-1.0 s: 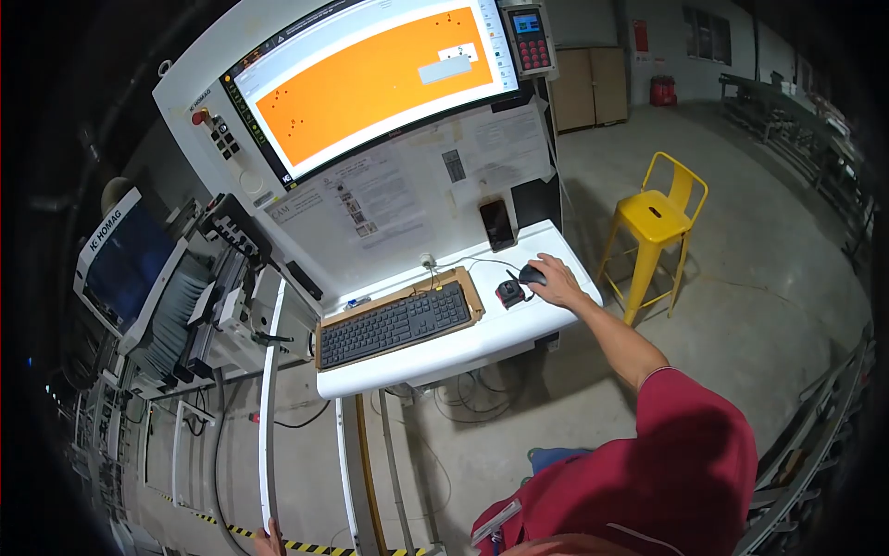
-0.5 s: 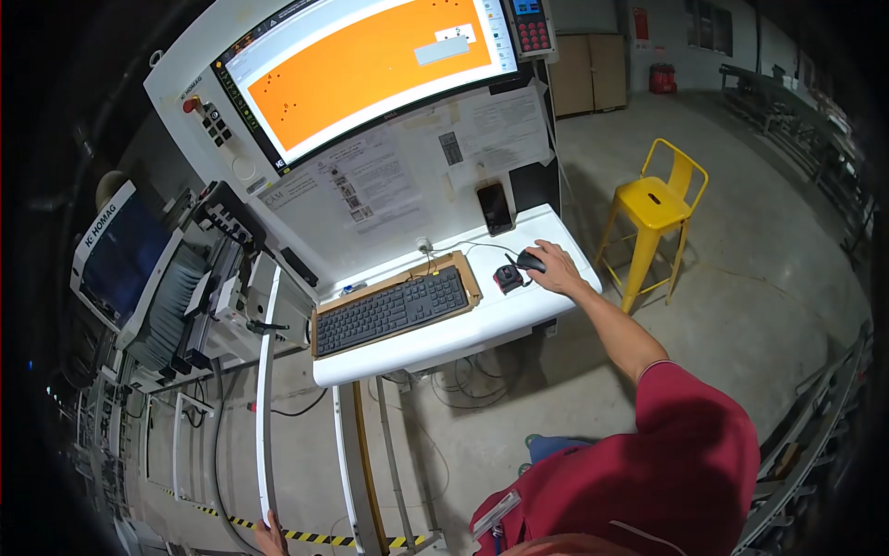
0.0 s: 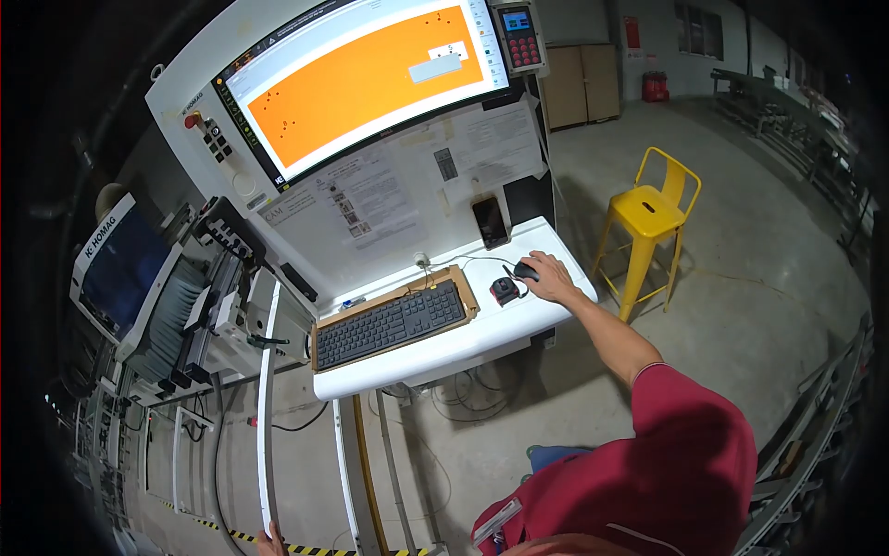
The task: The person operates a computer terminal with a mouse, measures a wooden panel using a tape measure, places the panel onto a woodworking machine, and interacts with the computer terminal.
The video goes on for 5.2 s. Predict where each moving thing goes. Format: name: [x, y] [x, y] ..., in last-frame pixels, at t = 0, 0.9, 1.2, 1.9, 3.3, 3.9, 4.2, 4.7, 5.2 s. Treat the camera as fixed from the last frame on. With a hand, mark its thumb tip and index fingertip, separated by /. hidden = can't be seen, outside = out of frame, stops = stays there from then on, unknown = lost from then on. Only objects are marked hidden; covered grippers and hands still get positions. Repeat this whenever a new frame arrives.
left hand: [277, 528]/[271, 536] [274, 530]/[270, 534] [274, 530]/[270, 533] [275, 530]/[270, 533] [302, 521]/[279, 526] [566, 502]/[563, 505] [586, 512]/[584, 514] outside unknown
right hand: [528, 280]/[525, 261] [529, 279]/[523, 259] [530, 279]/[523, 261] [530, 280]/[522, 265] [554, 461]/[562, 454] [594, 434]/[592, 437] [596, 445]/[598, 447] [479, 490]/[469, 493] unknown

